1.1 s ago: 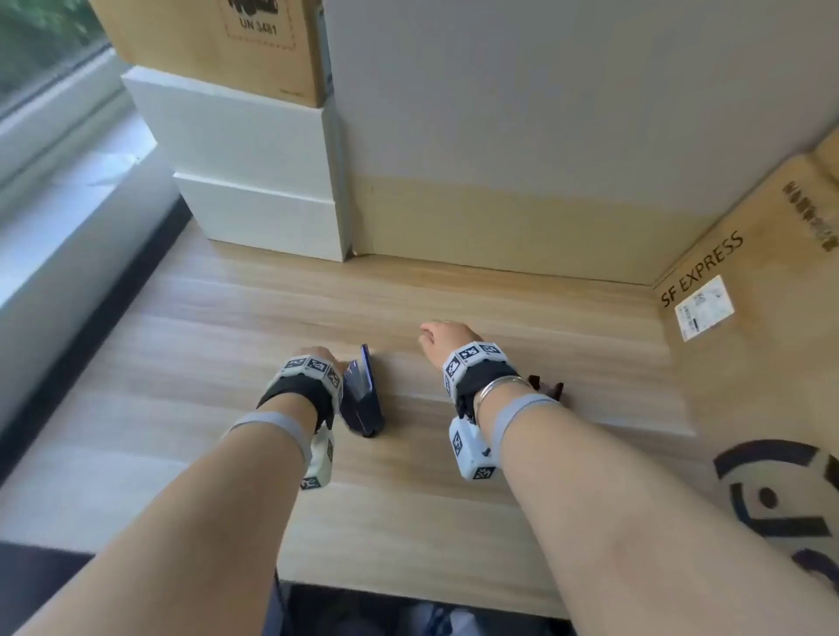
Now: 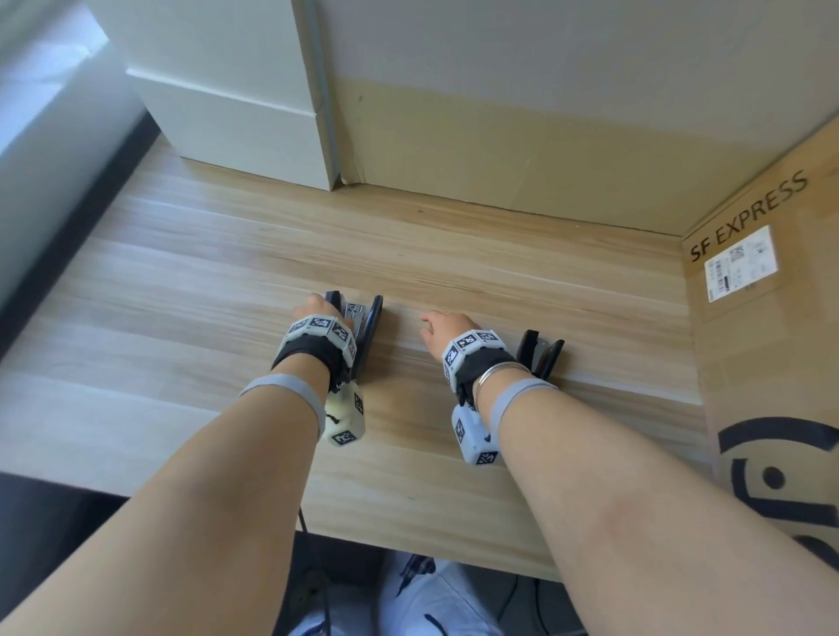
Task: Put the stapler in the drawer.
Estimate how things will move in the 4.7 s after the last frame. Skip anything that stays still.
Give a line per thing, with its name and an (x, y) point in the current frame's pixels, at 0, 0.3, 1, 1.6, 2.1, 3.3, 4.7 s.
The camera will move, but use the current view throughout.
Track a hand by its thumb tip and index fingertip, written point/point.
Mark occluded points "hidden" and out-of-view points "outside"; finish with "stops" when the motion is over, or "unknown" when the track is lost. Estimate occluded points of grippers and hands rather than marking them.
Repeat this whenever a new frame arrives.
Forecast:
large black stapler: (357, 333) (356, 338) (190, 389) (8, 566) (118, 572) (119, 560) hidden
left hand: (345, 325)/(321, 315) (353, 328)/(329, 312) (183, 400)/(158, 380) (12, 588)/outside (111, 592)/(86, 584) (120, 569)/(97, 556) (353, 350)/(348, 353)
right hand: (425, 327)/(421, 316) (419, 337)/(416, 324) (310, 380)/(311, 353) (248, 424)/(260, 380) (248, 426)/(258, 380) (246, 430)/(259, 384) (505, 386)/(537, 358)

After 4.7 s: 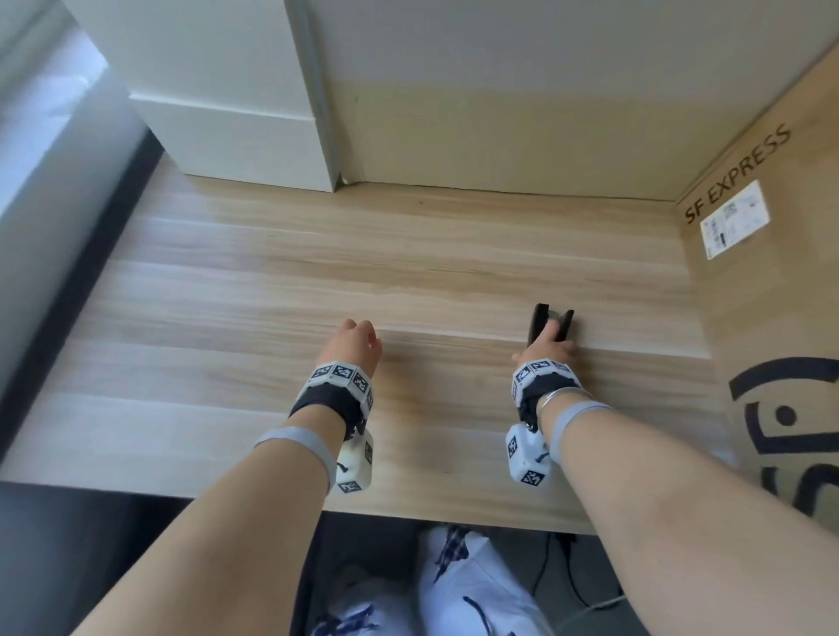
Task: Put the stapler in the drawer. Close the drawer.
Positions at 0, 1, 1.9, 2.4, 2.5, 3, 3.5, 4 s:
small black stapler: (551, 330) (209, 440) (164, 590) (207, 574) (213, 574) (180, 611) stops
gray drawer with wooden front: (262, 586) (262, 586) (262, 586) (262, 586) (262, 586) (262, 586) (225, 598) (231, 576)
left hand: (376, 339)/(370, 342) (241, 413)/(215, 403) (205, 586)/(201, 574) (236, 581)/(232, 571) (242, 582)/(239, 570) (214, 598)/(195, 605) outside outside
right hand: (522, 359)/(549, 330) (252, 480)/(255, 408) (296, 423)/(290, 384) (295, 427)/(288, 384) (301, 425)/(291, 383) stops

